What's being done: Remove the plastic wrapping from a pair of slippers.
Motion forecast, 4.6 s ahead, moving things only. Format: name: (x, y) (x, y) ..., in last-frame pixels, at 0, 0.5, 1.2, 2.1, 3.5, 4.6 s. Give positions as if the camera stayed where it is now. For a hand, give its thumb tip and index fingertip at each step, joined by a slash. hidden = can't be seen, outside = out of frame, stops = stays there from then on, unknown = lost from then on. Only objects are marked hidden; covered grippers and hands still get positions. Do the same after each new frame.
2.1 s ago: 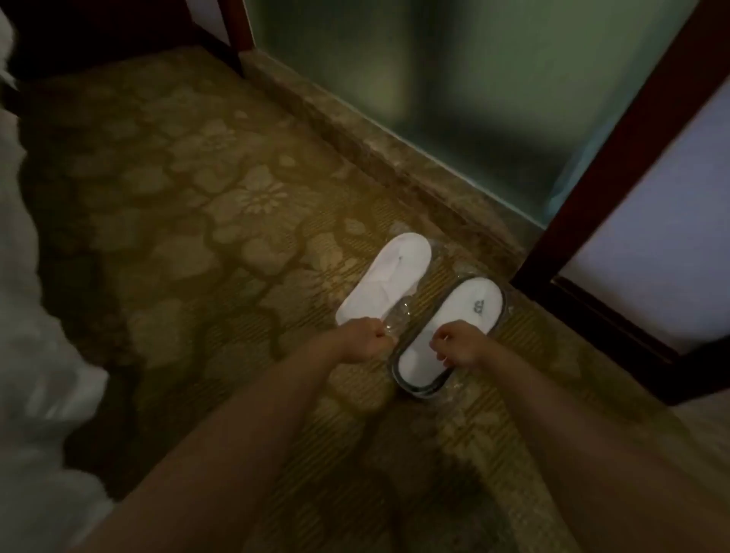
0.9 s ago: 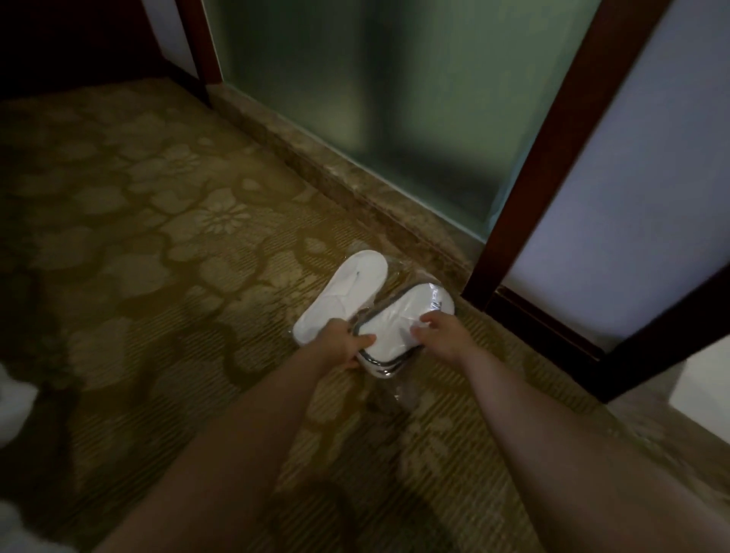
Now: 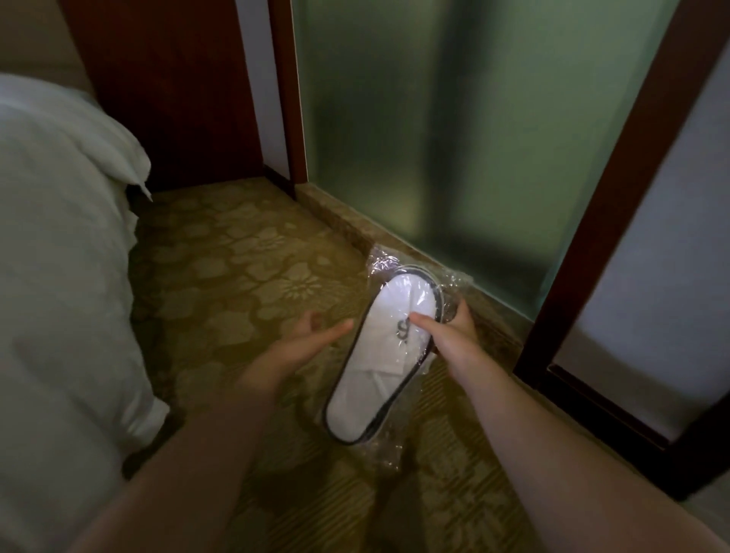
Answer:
white slipper with dark trim: (382, 353) (348, 381) (309, 413) (313, 407) (332, 414) (336, 407)
clear plastic wrapper: (386, 356) (351, 384) (313, 423) (320, 417) (346, 411) (340, 410)
left hand: (354, 321)/(326, 314) (350, 309)/(352, 322) (324, 329)/(321, 337) (340, 335)/(337, 353) (373, 362)/(362, 368) (367, 358)/(351, 359)
right hand: (409, 315)/(452, 292) (371, 316)/(405, 281) (407, 360)/(397, 333) (398, 322)/(391, 334) (435, 332)/(431, 342) (391, 369)/(385, 364)

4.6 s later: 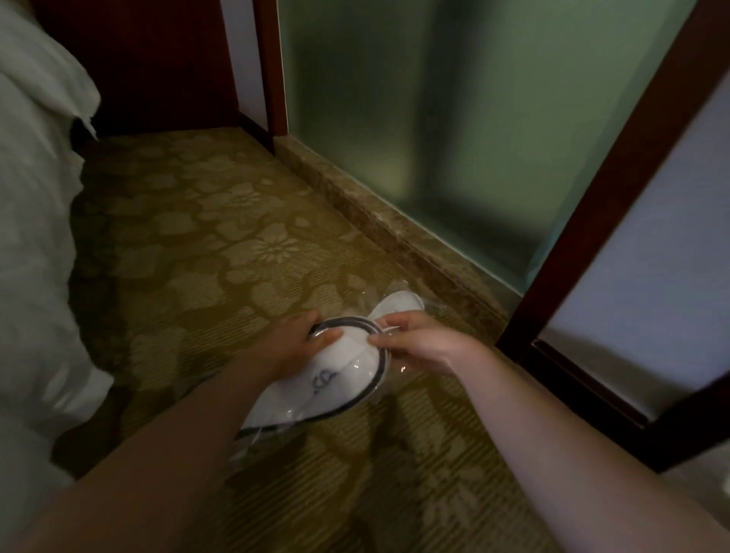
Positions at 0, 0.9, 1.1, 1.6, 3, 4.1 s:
white slipper with dark trim: (306, 382) (369, 314) (398, 322) (473, 315) (467, 324) (277, 389)
white slipper with dark trim: hidden (363, 336) (393, 347) (467, 336) (464, 343) (259, 325)
clear plastic wrapper: (310, 385) (358, 317) (354, 323) (304, 320) (401, 406) (432, 385)
left hand: (343, 330)/(325, 330) (278, 303)/(272, 309) (265, 317)/(265, 320) (226, 321)/(229, 330) (384, 364)/(358, 381) (284, 331)/(282, 340)
right hand: (368, 343)/(362, 336) (461, 303)/(449, 308) (494, 315)/(476, 323) (552, 338)/(546, 355) (547, 349)/(542, 352) (354, 305)/(357, 316)

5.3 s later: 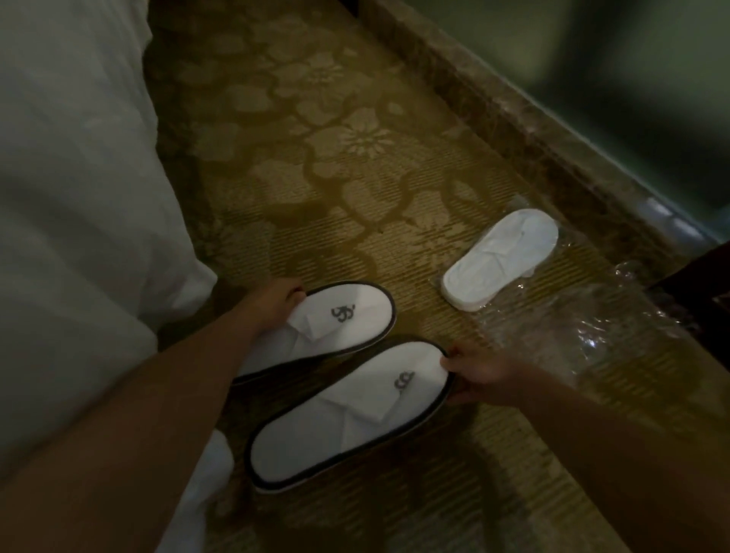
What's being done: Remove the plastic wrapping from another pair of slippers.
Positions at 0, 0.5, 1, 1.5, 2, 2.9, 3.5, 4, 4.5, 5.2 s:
white slipper with dark trim: (349, 415) (330, 422) (402, 442) stops
white slipper with dark trim: (314, 331) (315, 341) (394, 348) stops
all-white slipper: (500, 258) (500, 258) (500, 258) (500, 258) (528, 259) (514, 210) (563, 221) (616, 168) (547, 151) (489, 162)
white slipper with flower logo: hidden hidden hidden hidden hidden hidden (503, 259) (551, 214) (477, 203) (436, 202)
clear plastic wrapper: (504, 266) (504, 266) (504, 266) (504, 266) (507, 268) (478, 228) (500, 233) (545, 191) (476, 179) (448, 177)
left hand: (301, 290)/(300, 296) (300, 323)/(298, 299) (387, 295)/(376, 291) (471, 282)/(444, 294) (477, 279)/(448, 288) (414, 190)/(402, 204) (397, 158)/(406, 195) (484, 134)/(467, 184) (526, 180)/(479, 186) (492, 173)/(451, 185)
right hand: (438, 363)/(433, 360) (420, 376)/(418, 367) (469, 316)/(466, 314) (555, 319)/(547, 310) (589, 327)/(579, 313) (608, 262)/(628, 246) (647, 242)/(647, 234) (687, 225)/(689, 228) (625, 217)/(632, 204) (585, 257)/(583, 253)

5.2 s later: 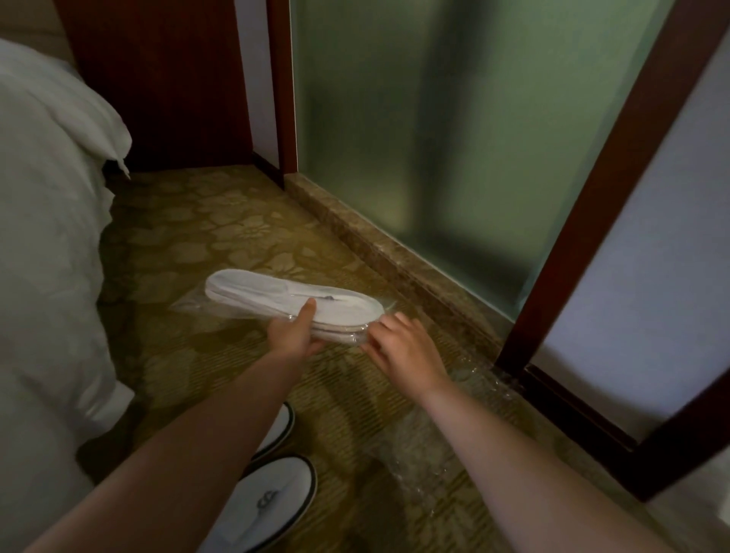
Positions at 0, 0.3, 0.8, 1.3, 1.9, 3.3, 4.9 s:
all-white slipper: (294, 299) (293, 296) (289, 301) (315, 303) (286, 306) (314, 302) (417, 342)
white slipper with flower logo: (287, 322) (286, 318) (283, 322) (309, 330) (280, 330) (310, 331) (413, 365)
clear plastic wrapper: (289, 307) (287, 305) (290, 312) (312, 314) (293, 318) (312, 315) (337, 352)
left hand: (314, 302)/(302, 310) (314, 301)/(302, 306) (310, 312)/(290, 312) (318, 312)/(304, 313) (300, 319)/(284, 319) (301, 308)/(301, 315) (234, 363)/(241, 371)
right hand: (362, 345)/(366, 344) (381, 323)/(384, 335) (416, 310)/(407, 325) (406, 338)/(398, 349) (411, 332)/(403, 329) (375, 329)/(373, 329) (487, 336)/(489, 345)

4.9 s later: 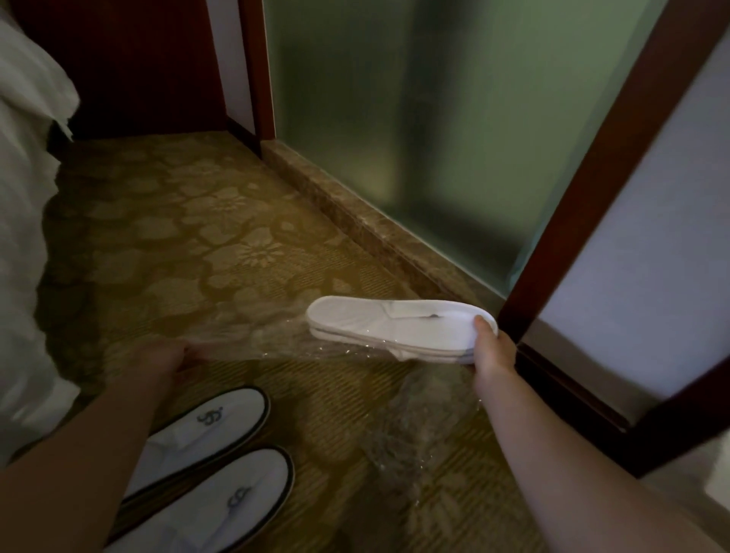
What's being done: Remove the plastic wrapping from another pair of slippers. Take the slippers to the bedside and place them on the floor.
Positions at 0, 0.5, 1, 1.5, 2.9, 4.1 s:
all-white slipper: (401, 324) (453, 313) (465, 301) (460, 310) (358, 414) (351, 360)
white slipper with flower logo: (397, 349) (442, 335) (447, 320) (445, 328) hidden (242, 359)
clear plastic wrapper: (314, 336) (317, 330) (321, 325) (338, 325) (325, 343) (325, 343)
right hand: (478, 316)/(479, 326) (515, 327)/(530, 340) (513, 337)/(523, 355) (501, 344)/(511, 360) (403, 304)/(409, 315) (369, 303)/(383, 311)

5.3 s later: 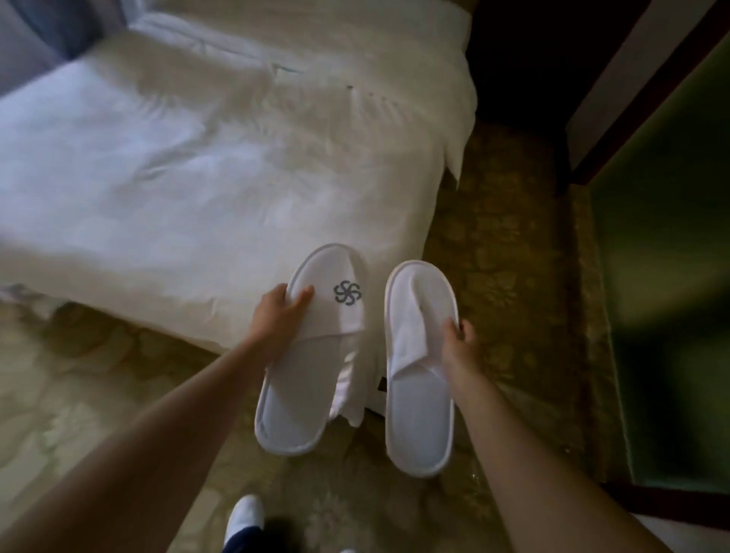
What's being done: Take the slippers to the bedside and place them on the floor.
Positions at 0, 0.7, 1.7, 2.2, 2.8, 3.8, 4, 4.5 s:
all-white slipper: (421, 365) (80, 395) outside outside outside outside outside (28, 245)
white slipper with flower logo: (310, 348) outside outside outside outside outside outside outside
left hand: (308, 286)/(299, 302) outside outside outside outside outside outside outside
right hand: (450, 317)/(462, 315) (84, 339)/(106, 333) outside outside outside outside outside (20, 230)/(30, 228)

